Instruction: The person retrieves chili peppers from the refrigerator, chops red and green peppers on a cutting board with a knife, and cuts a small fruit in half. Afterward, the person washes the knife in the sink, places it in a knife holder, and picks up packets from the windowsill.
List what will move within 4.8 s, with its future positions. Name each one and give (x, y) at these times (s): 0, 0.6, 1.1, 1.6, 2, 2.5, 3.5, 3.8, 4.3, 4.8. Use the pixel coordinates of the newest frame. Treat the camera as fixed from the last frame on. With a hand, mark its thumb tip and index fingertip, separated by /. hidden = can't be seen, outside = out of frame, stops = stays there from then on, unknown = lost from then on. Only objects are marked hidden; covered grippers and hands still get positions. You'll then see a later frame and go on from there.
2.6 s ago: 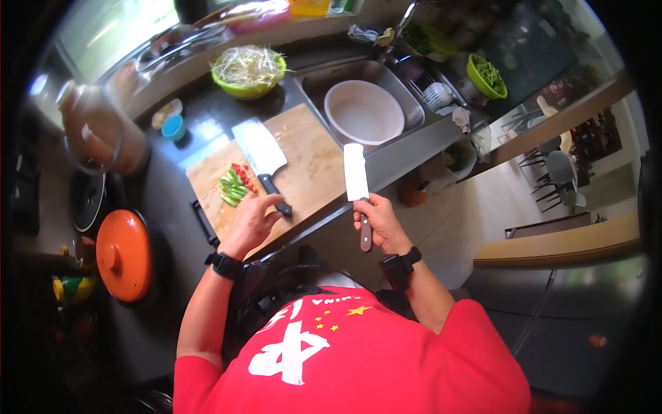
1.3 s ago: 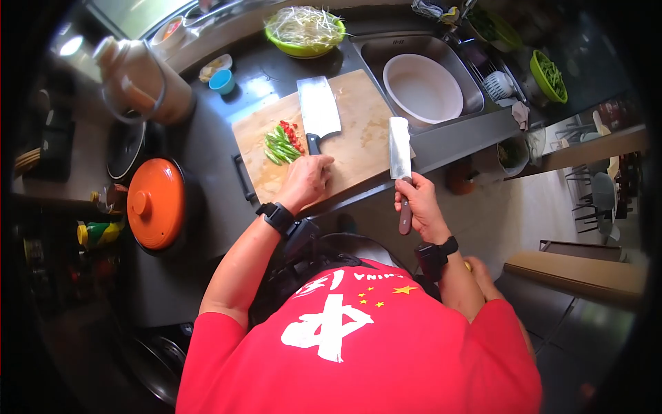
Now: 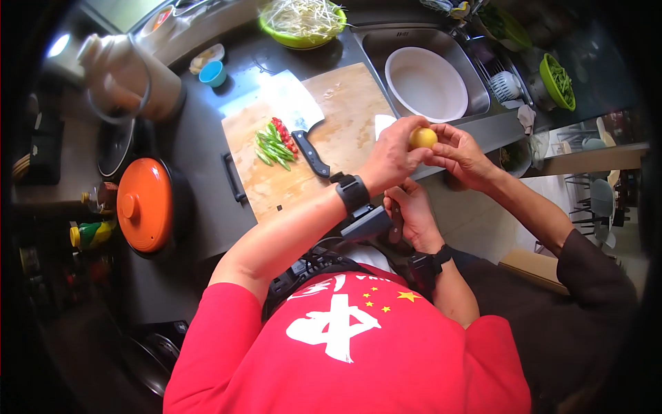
knife with brown wooden handle: (388, 140) (401, 156) (384, 156) (383, 156) (381, 154) (381, 157) (380, 149) (375, 138) (380, 146) (370, 136)
small round yellow fruit: (422, 138) (356, 139) (358, 145) (360, 145) (363, 142) (366, 138) (368, 133) (371, 132) stops
left hand: (427, 149)/(426, 123) (354, 141)/(358, 126) (361, 152)/(351, 140) (365, 152)/(355, 134) (364, 151)/(356, 135) (365, 147)/(357, 139) stops
right hand: (388, 185)/(390, 188) (397, 168)/(395, 176) (391, 178)/(396, 178) (388, 175)/(395, 175) (389, 175)/(395, 175) (397, 180)/(398, 179) (395, 171)/(396, 170) (389, 157)/(391, 157) (397, 166)/(397, 166) (385, 155)/(387, 156)

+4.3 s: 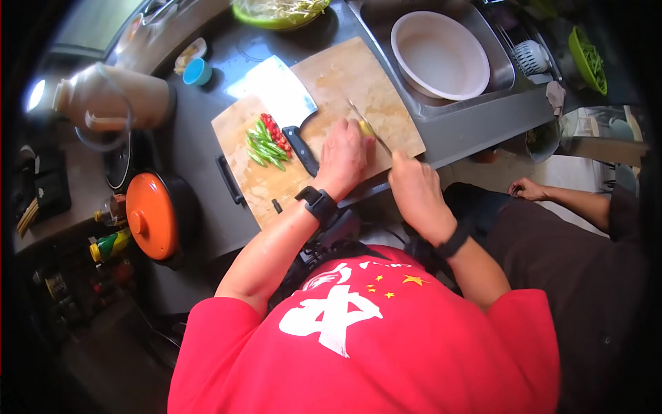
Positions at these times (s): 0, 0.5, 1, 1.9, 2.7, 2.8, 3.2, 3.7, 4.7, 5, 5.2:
knife with brown wooden handle: (380, 142) (369, 128) (385, 141) (387, 95) (369, 112) (346, 121) (385, 119) (381, 146) (513, 236) (561, 230) (556, 230)
small round yellow fruit: (363, 129) (359, 128) (358, 135) (462, 191) (603, 282) (603, 282) hidden hidden hidden hidden hidden
small cut cap of yellow fruit: hidden hidden (383, 127) (383, 127) (368, 151) (354, 165) (307, 214) (359, 216) (442, 217) (533, 194) (545, 182)
left hand: (369, 140)/(357, 133) (368, 139)/(357, 133) (359, 136)/(354, 122) (447, 170)/(439, 134) (337, 136)/(347, 129) (335, 147)/(353, 137) (258, 212)/(327, 161) outside (426, 212)/(439, 188) (531, 183)/(529, 182) (544, 173)/(542, 173)
right hand: (400, 166)/(400, 166) (388, 151)/(390, 151) (399, 162)/(405, 163) (382, 140)/(391, 117) (371, 162)/(382, 112) (362, 177)/(365, 120) (380, 146)/(381, 123) (382, 168)/(378, 153) (517, 237)/(507, 252) (559, 234)/(554, 252) (557, 231)/(553, 237)

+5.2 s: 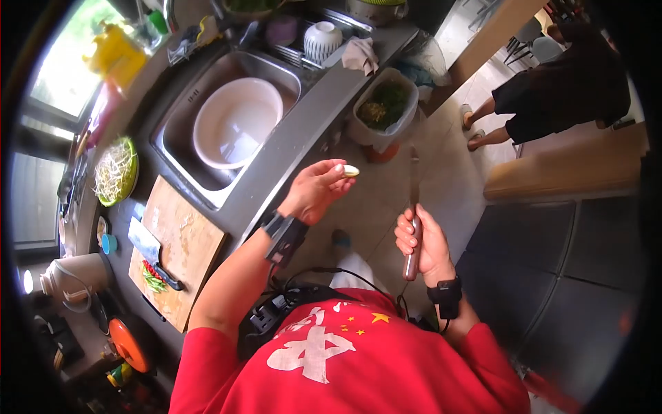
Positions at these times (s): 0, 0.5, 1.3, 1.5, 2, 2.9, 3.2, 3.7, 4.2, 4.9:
knife with brown wooden handle: (415, 205) (422, 176) (200, 114) (205, 99) (207, 85) (217, 100) (217, 112) (179, 136) (95, 221) hidden
small cut cap of yellow fruit: (350, 171) (374, 100) hidden hidden hidden hidden hidden hidden hidden hidden
left hand: (339, 165)/(346, 163) (381, 143)/(374, 138) (195, 115)/(203, 107) (198, 98)/(204, 93) (199, 85)/(202, 80) (208, 96)/(208, 88) (211, 115)/(211, 107) (182, 132)/(181, 131) (169, 317)/(160, 305) outside
right hand: (420, 204)/(413, 218) (411, 190)/(414, 195) (251, 54)/(247, 49) (251, 34)/(241, 26) (253, 35)/(249, 36) (210, 64)/(211, 66) (244, 36)/(247, 41) (215, 122)/(179, 109) (102, 233)/(98, 229) unknown

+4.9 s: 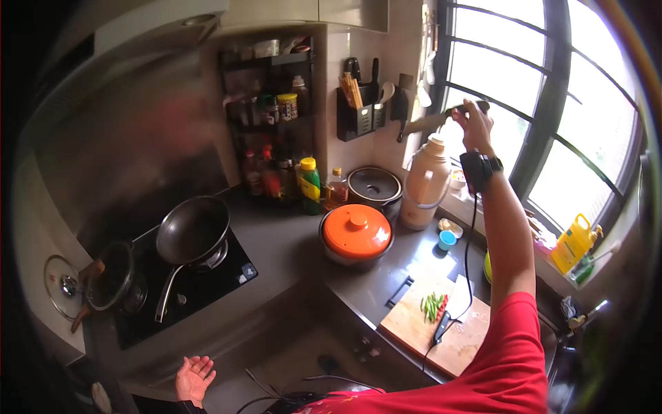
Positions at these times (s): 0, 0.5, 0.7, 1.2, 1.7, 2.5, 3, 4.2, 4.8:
knife with brown wooden handle: (445, 116) (386, 64) (380, 65) (372, 60) hidden hidden hidden (355, 73) (355, 73)
large beige thermos: (426, 183) (426, 183) (426, 183) (426, 183) hidden hidden hidden (420, 179) (410, 179)
left hand: (183, 356)/(196, 360) (175, 322)/(181, 321) (174, 321)/(178, 319) (178, 326)/(181, 324) (179, 327)/(185, 323) (181, 346)/(186, 342) (179, 323)/(183, 318) (265, 251)/(268, 255) (316, 227)/(314, 232)
right hand: (464, 102)/(461, 104) (392, 47)/(399, 55) (382, 50)/(391, 58) (367, 42)/(379, 45) (349, 86)/(353, 86) (335, 117)/(337, 116) (352, 113)/(355, 111) (406, 200)/(417, 198) (426, 221)/(421, 223)

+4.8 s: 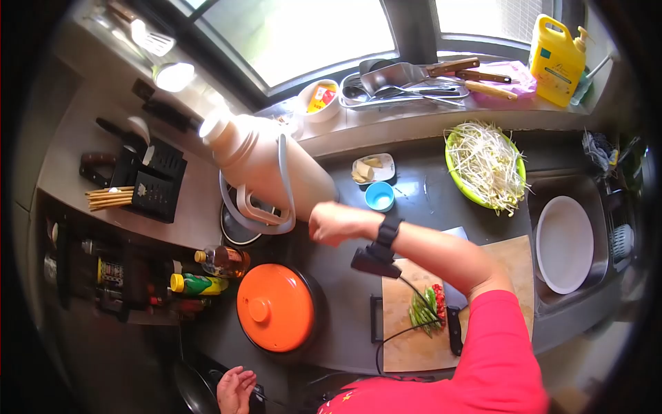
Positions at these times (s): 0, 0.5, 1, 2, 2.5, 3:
piece of garlic: hidden hidden (274, 118) hidden hidden (274, 92)
left hand: (234, 374)/(240, 367) (226, 368)/(232, 362) (231, 375)/(238, 370) (231, 377)/(238, 373) (235, 374)/(240, 370) (220, 355)/(224, 349)
right hand: (324, 236)/(321, 241) (278, 115)/(279, 116) (291, 87)/(287, 87) (277, 124)/(280, 120) (278, 125)/(279, 124) (264, 81)/(267, 85)

